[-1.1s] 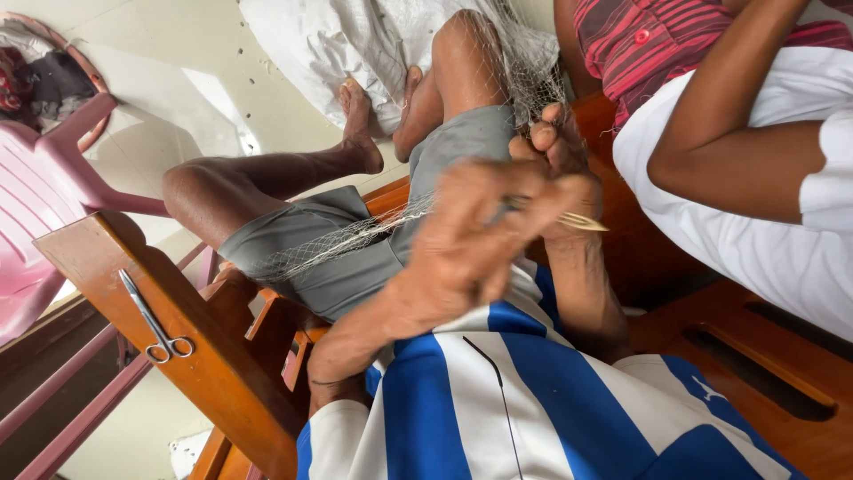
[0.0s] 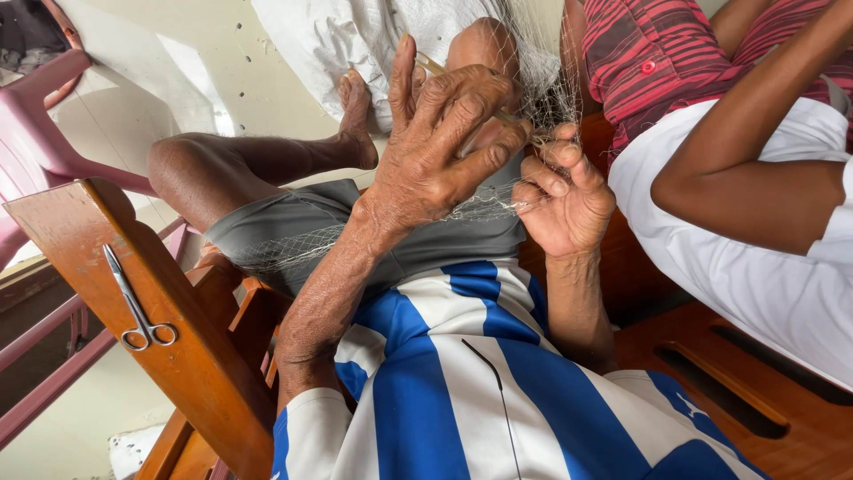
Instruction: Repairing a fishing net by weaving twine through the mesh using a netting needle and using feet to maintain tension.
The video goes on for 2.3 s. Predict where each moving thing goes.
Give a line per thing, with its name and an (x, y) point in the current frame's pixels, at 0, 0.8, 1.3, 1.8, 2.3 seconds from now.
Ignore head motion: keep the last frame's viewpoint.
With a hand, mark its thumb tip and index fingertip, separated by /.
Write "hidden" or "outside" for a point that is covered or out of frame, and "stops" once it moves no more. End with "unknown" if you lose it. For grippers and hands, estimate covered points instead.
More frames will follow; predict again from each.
wooden netting needle: (473, 104) (492, 115) (492, 112) (493, 117) (525, 167)
left hand: (507, 123)/(515, 133) (483, 142)/(515, 133) (480, 134)/(516, 133) (489, 146)/(519, 140) (539, 202)/(528, 209)

